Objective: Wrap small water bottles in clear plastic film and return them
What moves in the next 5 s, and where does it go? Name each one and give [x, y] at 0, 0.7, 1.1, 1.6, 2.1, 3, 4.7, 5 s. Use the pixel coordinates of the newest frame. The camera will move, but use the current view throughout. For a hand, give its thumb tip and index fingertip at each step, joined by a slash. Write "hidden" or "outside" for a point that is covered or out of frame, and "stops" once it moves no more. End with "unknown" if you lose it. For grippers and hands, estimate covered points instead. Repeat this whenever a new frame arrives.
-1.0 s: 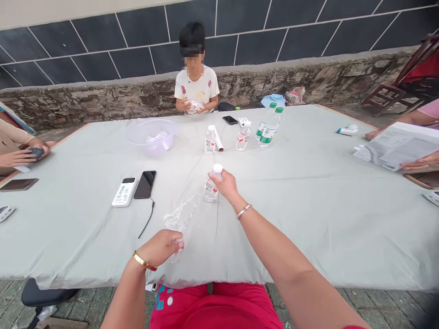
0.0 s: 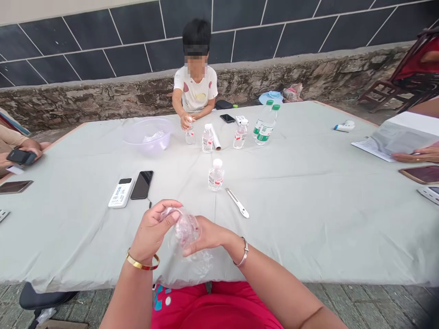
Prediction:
small red-label water bottle: [216, 175] [216, 175] [216, 175] [216, 175] [218, 175] [216, 140] stops
small red-label water bottle: [190, 131] [190, 131] [190, 131] [190, 131] [190, 131] [190, 131] [202, 201] [200, 205]
clear plastic film sheet: [185, 230] [183, 211] [182, 205] [170, 188] [162, 158] hidden hidden hidden
clear plastic film sheet: hidden [191, 131] [191, 131] [191, 131] [191, 131] [191, 131] [202, 202] [201, 206]
left hand: [178, 212]/[179, 206] [176, 200]/[180, 207] [186, 200]/[184, 201] [172, 188]/[170, 184] [164, 157]/[162, 159] [162, 132]/[155, 134] [191, 199]/[197, 203] unknown
right hand: [182, 248]/[176, 231] [190, 217]/[185, 211] [189, 218]/[183, 205] [215, 201]/[211, 200] [214, 185]/[219, 177] [218, 153]/[223, 148] [198, 208]/[197, 206] [212, 205]/[219, 215]

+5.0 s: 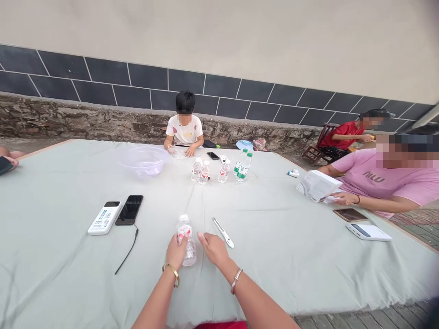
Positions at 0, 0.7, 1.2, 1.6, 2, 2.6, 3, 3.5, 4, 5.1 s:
small red-label water bottle: [189, 232] [184, 241] [182, 239] [184, 239] [188, 240] [197, 243] [198, 242] [198, 243] [200, 243] [189, 239]
clear plastic film sheet: [189, 233] [184, 241] [182, 241] [184, 240] [190, 240] [198, 242] [198, 243] [199, 245] [200, 245] [193, 245]
white utility knife: [224, 233] [195, 223] [219, 231] [231, 234] stops
right hand: [200, 233]/[205, 244] [199, 223]/[196, 219] [219, 233]/[216, 232] [189, 223]/[193, 224] [200, 219]/[204, 228] [205, 207]/[207, 212] [211, 206]/[211, 213] stops

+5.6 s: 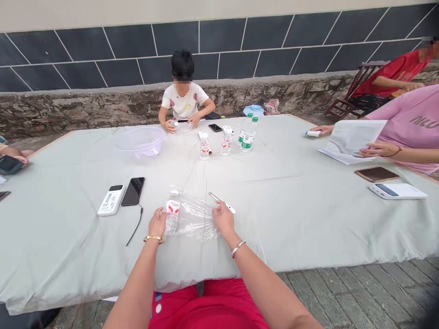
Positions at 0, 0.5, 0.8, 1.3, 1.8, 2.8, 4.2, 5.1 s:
small red-label water bottle: [172, 213] [175, 214] [177, 212] [179, 213] [184, 208] [210, 205] [197, 182] [201, 187]
clear plastic film sheet: [192, 218] [180, 214] [184, 210] [187, 203] [180, 204] [182, 210] [170, 230] [160, 199]
left hand: [162, 211]/[163, 209] [171, 209]/[172, 214] [171, 208]/[173, 215] [166, 212]/[168, 219] [161, 214]/[162, 221] [163, 216]/[167, 214] [176, 219]/[170, 228] [159, 194]/[153, 202]
right hand: [216, 208]/[216, 203] [173, 205]/[168, 202] [185, 202]/[186, 204] [172, 216]/[182, 209] [179, 213]/[182, 198] [205, 206]/[209, 199] [167, 245]/[161, 229] [199, 197]/[205, 185]

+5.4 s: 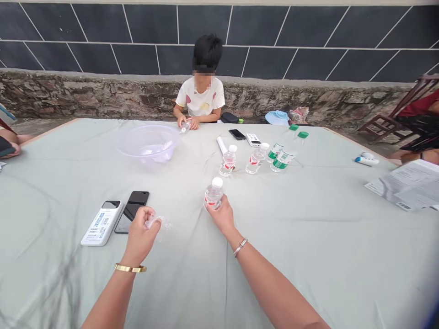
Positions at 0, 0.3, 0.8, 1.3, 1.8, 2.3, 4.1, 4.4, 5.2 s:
small red-label water bottle: [214, 195] [210, 161] stops
small red-label water bottle: [186, 126] [186, 126] [186, 126] [186, 126] [186, 126] [186, 126] [186, 179] [210, 284] outside
clear plastic film sheet: [158, 223] [159, 207] hidden hidden hidden hidden hidden hidden hidden
clear plastic film sheet: hidden hidden hidden [192, 147] [192, 147] [192, 147] [185, 178] [206, 272] [211, 306]
white utility knife: [255, 258] [255, 258] [255, 258] [255, 258] [255, 258] [255, 258] [255, 258] [255, 258] [246, 246]
left hand: [157, 220]/[154, 218] [152, 199]/[159, 196] [145, 132]/[140, 133] [183, 215]/[184, 215] [174, 273]/[180, 260] [178, 280]/[181, 259] [182, 284]/[187, 265] [180, 272]/[180, 252] [204, 260]/[202, 263]
right hand: [206, 205]/[213, 195] [204, 170]/[214, 164] [202, 182]/[207, 173] [191, 220]/[191, 204] [193, 266]/[191, 248] [193, 264]/[190, 246] [187, 190]/[194, 183] [203, 255]/[202, 254] [248, 248]/[246, 244]

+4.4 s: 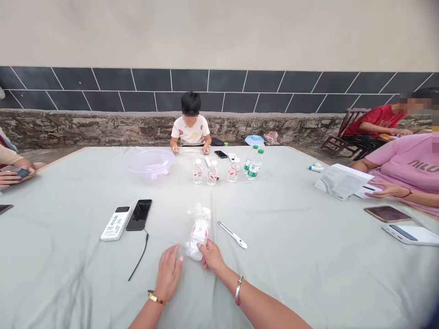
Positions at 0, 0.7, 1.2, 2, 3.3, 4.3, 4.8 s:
small red-label water bottle: [200, 232] [204, 254] [201, 256] [206, 256] [213, 260] [197, 255] [195, 249]
clear plastic film sheet: [198, 232] [200, 246] [198, 246] [201, 246] [205, 245] [199, 251] [192, 246]
white utility knife: [233, 235] [227, 227] [221, 269] [236, 235] stops
left hand: [180, 256]/[179, 243] [198, 243]/[197, 250] [195, 242]/[196, 251] [192, 247]/[193, 256] [202, 251]/[209, 246] [183, 249]/[183, 236] [192, 247]/[194, 235]
right hand: [197, 241]/[197, 243] [230, 232]/[230, 232] [227, 269]/[221, 266] [206, 246]/[209, 236] [217, 239]/[212, 227] [220, 244]/[214, 237] [238, 237]/[229, 228]

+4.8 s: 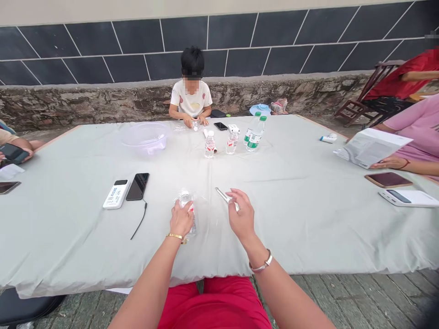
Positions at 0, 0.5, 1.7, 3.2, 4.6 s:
small red-label water bottle: [187, 212] [190, 206] [182, 211] [209, 171] [207, 171]
clear plastic film sheet: [188, 211] [189, 201] [193, 214] [179, 212] [186, 209]
right hand: [229, 202]/[221, 194] [185, 197]/[178, 192] [180, 212]/[180, 211] [204, 179]/[209, 171] [187, 204]/[186, 199]

